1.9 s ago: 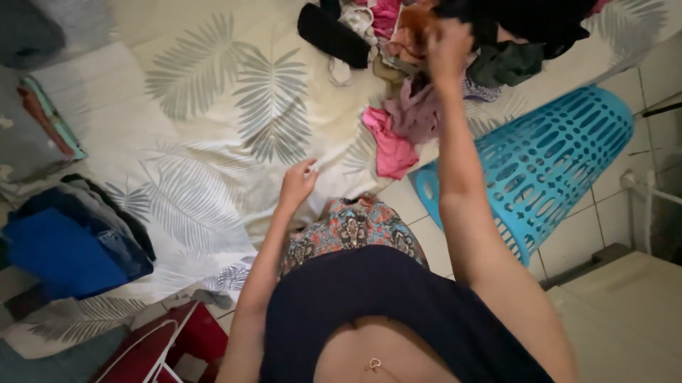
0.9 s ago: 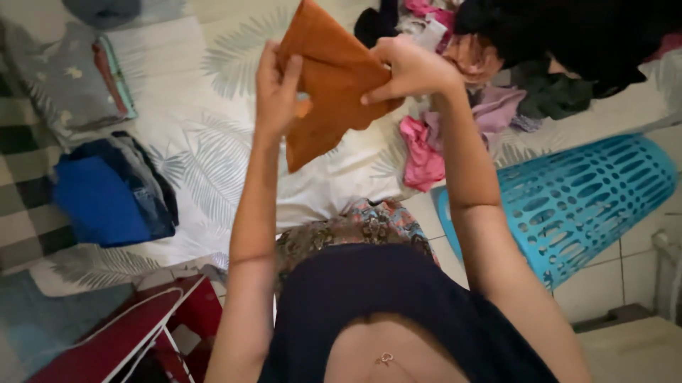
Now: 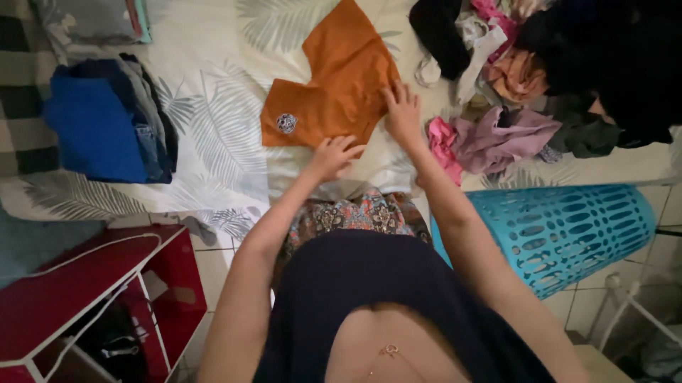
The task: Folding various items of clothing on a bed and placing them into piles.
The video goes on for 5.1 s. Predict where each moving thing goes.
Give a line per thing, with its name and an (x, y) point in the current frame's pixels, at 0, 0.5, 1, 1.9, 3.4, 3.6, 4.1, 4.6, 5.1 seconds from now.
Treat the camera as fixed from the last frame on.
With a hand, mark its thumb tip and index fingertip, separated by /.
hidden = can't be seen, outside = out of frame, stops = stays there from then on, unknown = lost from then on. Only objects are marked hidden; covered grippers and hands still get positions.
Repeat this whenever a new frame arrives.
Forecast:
orange shorts: (339, 85) (343, 89) (357, 123) (345, 108) (349, 99) (349, 98) (328, 112) (311, 115) (201, 144)
left hand: (345, 164)/(359, 145) (317, 124)/(310, 118) (283, 106)/(279, 88) (336, 116)/(330, 105) (327, 101)/(313, 77) (328, 104)/(303, 102) (328, 110)/(327, 105) (320, 114)/(321, 108) (215, 146)/(222, 131)
right hand: (390, 109)/(384, 88) (389, 105)/(397, 89) (435, 94)/(432, 78) (363, 111)/(354, 99) (368, 85)/(366, 87) (365, 87)/(364, 86) (349, 118)/(357, 98) (316, 133)/(306, 114) (334, 140)/(333, 115)

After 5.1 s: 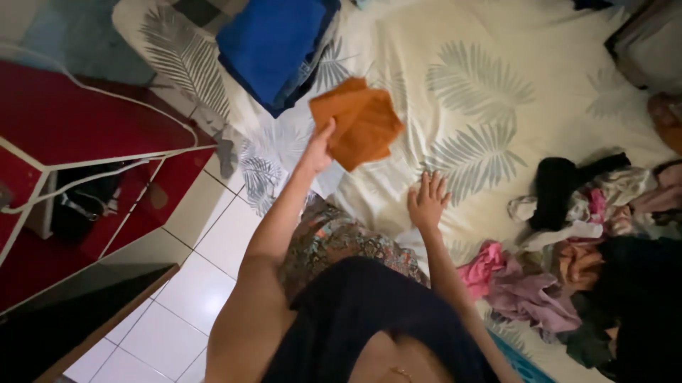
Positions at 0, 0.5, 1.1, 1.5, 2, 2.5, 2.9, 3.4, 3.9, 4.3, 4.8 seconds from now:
orange shorts: (357, 122) (378, 36) (396, 75) (412, 72) stops
peach tie-dye T-shirt: (579, 264) (579, 264) (579, 264) (579, 264) (579, 264) (585, 247) (640, 283) (567, 245) (551, 212) (462, 158) (485, 225)
small bright pink garment: (481, 269) (481, 269) (481, 269) (493, 276) (520, 236) (533, 274) stops
left hand: (335, 121)/(345, 114) (353, 48)/(365, 41) (361, 94)/(359, 87) (425, 186)/(426, 175) (443, 198)/(441, 192) (449, 201)/(446, 195) (522, 236)/(539, 218) (589, 173)/(607, 170) (470, 177)/(481, 163) (394, 209)/(398, 202) (487, 236)/(502, 219)
right hand: (411, 189)/(425, 172) (412, 188)/(427, 170) (412, 205)/(427, 187) (463, 247)/(473, 233) (498, 242)/(520, 238) (582, 258)/(587, 258) outside (653, 294)/outside (586, 286)/(597, 277) (478, 222)/(484, 217) (456, 228)/(468, 218)

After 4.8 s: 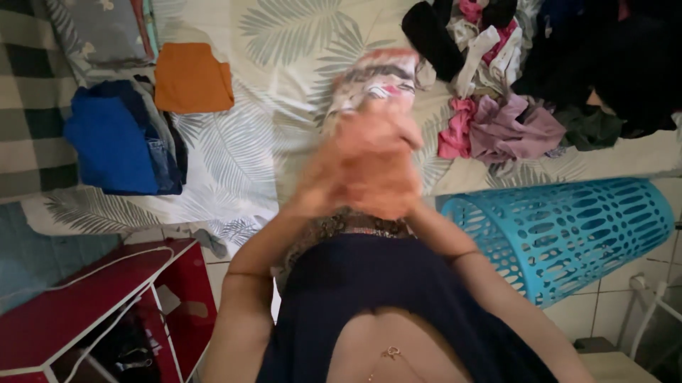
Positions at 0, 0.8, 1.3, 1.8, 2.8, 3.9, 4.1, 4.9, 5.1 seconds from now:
peach tie-dye T-shirt: (373, 133) (294, 71) (341, 113) (339, 120) (335, 106) (343, 117) (344, 108) (348, 105) (350, 106)
left hand: (350, 152)/(358, 124) (147, 153)/(151, 129) (271, 200)/(269, 203) (260, 195)/(262, 192) (256, 151)/(254, 155) (262, 119)/(260, 114) (259, 121)/(263, 113) (274, 50)/(257, 30) (275, 48)/(265, 41)
right hand: (356, 156)/(358, 139) (446, 89)/(459, 85) (413, 167)/(410, 150) (428, 166)/(426, 162) (421, 115)/(427, 122) (311, 118)/(310, 118) (311, 124)/(308, 106) (413, 62)/(415, 41) (412, 59)/(416, 53)

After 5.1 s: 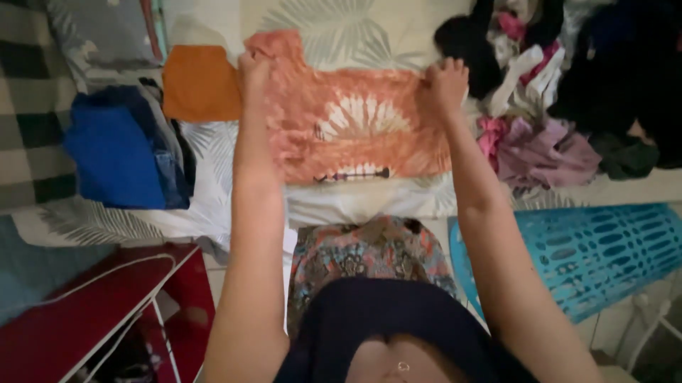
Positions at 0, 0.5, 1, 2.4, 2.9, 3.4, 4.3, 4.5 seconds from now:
peach tie-dye T-shirt: (357, 122) (361, 150) (360, 156) (387, 159) (360, 155) (361, 159) (409, 110) (390, 123)
left hand: (282, 54)/(270, 46) (271, 155)/(280, 154) (292, 142)/(278, 151) (395, 152)/(401, 134) (326, 133)/(325, 117) (358, 162)/(352, 133) (356, 108)/(377, 104) (356, 124)/(356, 117)
right hand: (426, 79)/(430, 74) (445, 150)/(443, 143) (427, 144)/(431, 133) (451, 153)/(454, 143) (392, 155)/(394, 140) (375, 164)/(378, 143) (391, 166)/(390, 158) (377, 179)/(380, 169)

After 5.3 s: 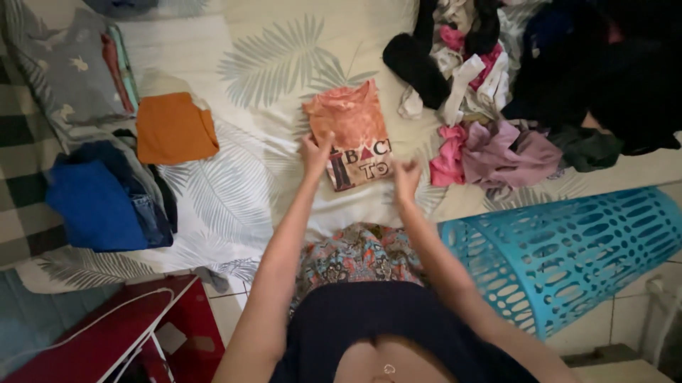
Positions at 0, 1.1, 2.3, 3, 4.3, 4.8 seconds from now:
peach tie-dye T-shirt: (351, 136) outside hidden outside outside outside
left hand: (328, 133)/(313, 129) (353, 61)/(317, 5) (350, 65)/(313, 9) (350, 66)/(311, 10) (336, 60)/(298, 3) (372, 148)/(374, 127)
right hand: (393, 161)/(404, 157) outside unknown

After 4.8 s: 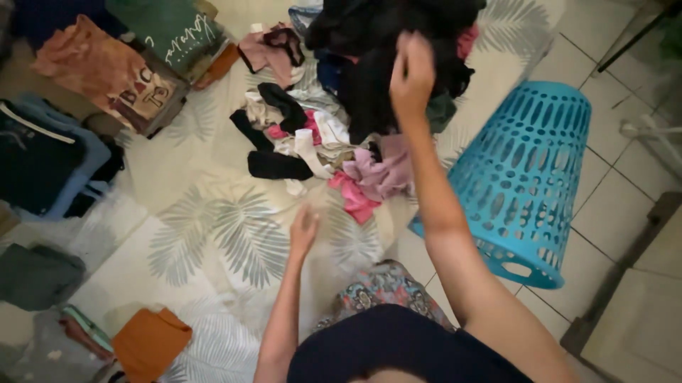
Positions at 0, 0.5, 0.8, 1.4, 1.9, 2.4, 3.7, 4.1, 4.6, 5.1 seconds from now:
black shorts with neon stripes: (389, 37) (366, 41) (317, 121) (308, 171) (275, 205) (208, 319) (244, 238) (256, 227) (248, 223) (247, 211)
bunch of mixed socks and small garments: (293, 133) (293, 133) (293, 133) (293, 133) (293, 133) (293, 133) (293, 133) (293, 133) (293, 133) (301, 77)
left hand: (317, 217)/(307, 202) (323, 214)/(318, 203) (253, 204)/(255, 190) (320, 240)/(302, 218) (244, 260)/(230, 270) (149, 380)/outside (264, 310)/(254, 309) (278, 299)/(275, 298) (268, 300)/(269, 299) (265, 294)/(267, 295)
right hand: (398, 55)/(399, 43) (356, 83)/(356, 78) (313, 188)/(308, 184) (325, 205)/(312, 199) (320, 149)/(310, 144) (293, 164)/(286, 159) (156, 248)/(151, 250) (325, 170)/(318, 163) (308, 165)/(296, 158) (315, 89)/(312, 74)

